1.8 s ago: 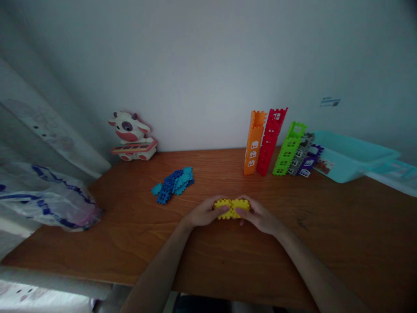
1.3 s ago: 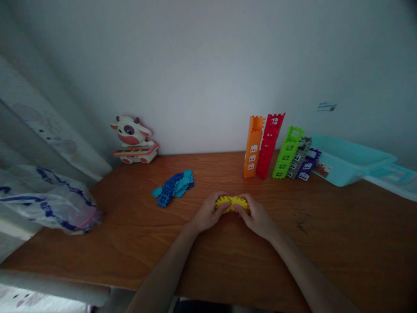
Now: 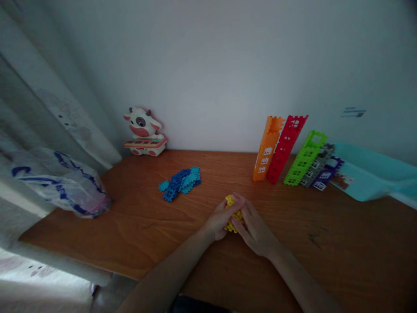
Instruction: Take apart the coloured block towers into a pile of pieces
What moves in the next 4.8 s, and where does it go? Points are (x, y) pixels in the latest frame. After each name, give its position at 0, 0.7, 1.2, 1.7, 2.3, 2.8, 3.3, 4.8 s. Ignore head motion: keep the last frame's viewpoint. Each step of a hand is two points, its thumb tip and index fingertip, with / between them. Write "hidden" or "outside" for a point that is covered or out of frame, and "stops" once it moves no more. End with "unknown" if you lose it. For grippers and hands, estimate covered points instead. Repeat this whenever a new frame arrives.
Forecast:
yellow block pieces: (233, 214) (183, 173) (185, 178) (190, 188) (181, 186) stops
orange block tower: (268, 149) (268, 149) (268, 149) (268, 149) (268, 149) (264, 149) (253, 161) (245, 195)
left hand: (240, 197)/(242, 201) (189, 173)/(183, 168) (190, 180)/(181, 172) (184, 176)/(180, 172) (212, 195)/(217, 193) (214, 200)/(219, 200) (221, 200)/(215, 180) (225, 199)/(221, 183)
right hand: (234, 219)/(232, 197) (242, 209)/(244, 190) (241, 209)/(242, 192) (242, 209)/(241, 194) (260, 192)/(265, 182) (260, 141)/(266, 132) (254, 154)/(263, 154) (271, 192)/(268, 198)

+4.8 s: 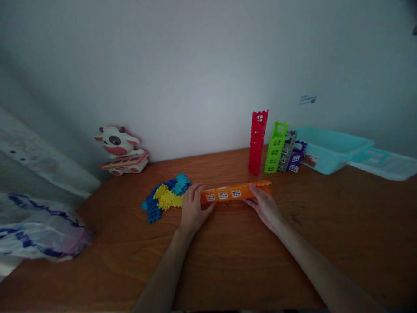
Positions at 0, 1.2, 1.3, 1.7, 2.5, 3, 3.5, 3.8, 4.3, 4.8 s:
left hand: (213, 201)/(205, 187) (212, 198)/(193, 185) unknown
right hand: (251, 185)/(251, 191) (249, 186)/(249, 187) (250, 186)/(250, 187) (251, 186)/(253, 191) (253, 186)/(249, 189) (253, 185)/(253, 190) (252, 186)/(251, 190) (254, 186)/(254, 190) (247, 193)/(246, 193) (245, 196)/(245, 193)

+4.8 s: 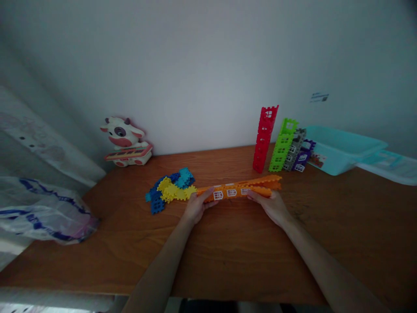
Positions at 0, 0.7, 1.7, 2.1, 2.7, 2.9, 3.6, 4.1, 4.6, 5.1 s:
orange block tower: (237, 190) (236, 191) (238, 192) (237, 193) (236, 192) (235, 191) (238, 196) (239, 195) (238, 198) (240, 204)
left hand: (213, 188)/(215, 190) (211, 190)/(214, 190) (207, 185)/(215, 191) (207, 184)/(217, 192) (209, 187)/(208, 196) (210, 188)/(211, 189) (216, 198)/(213, 191) (220, 200)/(216, 199) (227, 214)/(227, 194) (231, 218)/(226, 198)
right hand: (249, 192)/(249, 189) (248, 195)/(246, 192) (249, 195)/(248, 192) (249, 195)/(247, 192) (248, 195)/(246, 192) (249, 198)/(246, 194) (254, 195)/(254, 191) (253, 194)/(262, 191) (246, 201)/(250, 197) (244, 201)/(247, 197)

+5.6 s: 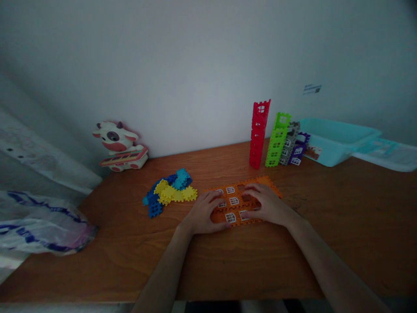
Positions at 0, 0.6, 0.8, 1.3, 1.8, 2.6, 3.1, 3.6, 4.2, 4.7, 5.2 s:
orange block tower: (238, 202) (237, 201) (238, 202) (237, 202) (237, 203) (236, 203) (236, 203) (236, 202) (236, 206) (237, 216) (238, 233)
left hand: (229, 225)/(227, 203) (229, 212)/(229, 209) (229, 215)/(230, 210) (202, 210)/(216, 200) (216, 215)/(221, 208) (217, 213)/(225, 211) (219, 213)/(223, 211) (217, 209)/(223, 210) (216, 201)/(215, 191) (220, 206)/(213, 201) (226, 209)/(221, 206)
right hand: (242, 214)/(241, 195) (241, 210)/(239, 204) (240, 210)/(240, 204) (240, 210)/(241, 204) (237, 211)/(241, 204) (237, 211)/(236, 205) (238, 211)/(235, 207) (237, 208)/(236, 205) (252, 187)/(253, 185) (258, 184)/(261, 180) (244, 196)/(248, 187)

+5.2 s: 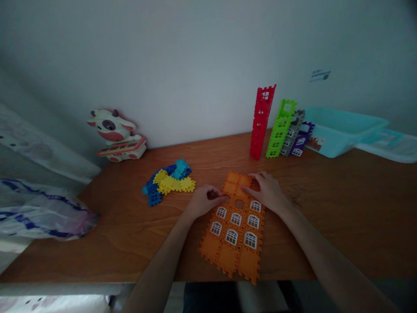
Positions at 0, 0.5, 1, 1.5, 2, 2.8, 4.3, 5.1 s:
orange block tower: (236, 221) (236, 222) (234, 216) (230, 214) (228, 209) (231, 209) (233, 202) (232, 190)
left hand: (225, 198)/(220, 196) (225, 197)/(220, 190) (226, 196)/(223, 189) (221, 191)/(218, 189) (219, 187)/(215, 184) (223, 194)/(225, 189) (225, 194)/(225, 183) (223, 185)/(227, 185)
right hand: (244, 186)/(248, 177) (246, 181)/(251, 171) (253, 172)/(256, 168) (249, 182)/(250, 175) (244, 182)/(240, 183) (238, 190)/(235, 188) (239, 184)/(236, 182) (238, 185)/(233, 183)

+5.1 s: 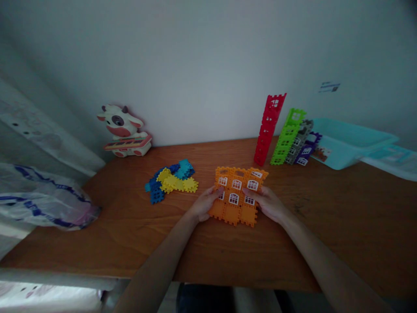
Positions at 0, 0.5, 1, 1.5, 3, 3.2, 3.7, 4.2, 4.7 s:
orange block tower: (236, 194) (232, 203) (230, 191) (232, 191) (235, 186) (235, 187) (233, 190) (231, 195) (224, 200)
left hand: (227, 188)/(230, 189) (221, 188)/(229, 187) (220, 185)/(221, 181) (221, 190)/(221, 182) (225, 186)/(226, 185) (223, 186)/(224, 183) (224, 187)/(225, 182) (220, 189)/(223, 183) (218, 185)/(222, 182)
right hand: (242, 189)/(237, 187) (248, 201)/(232, 189) (240, 188)/(235, 189) (241, 192)/(238, 187) (239, 186)/(237, 186) (238, 189)/(236, 188) (237, 191)/(235, 187) (235, 198)/(227, 186) (224, 219)/(219, 192)

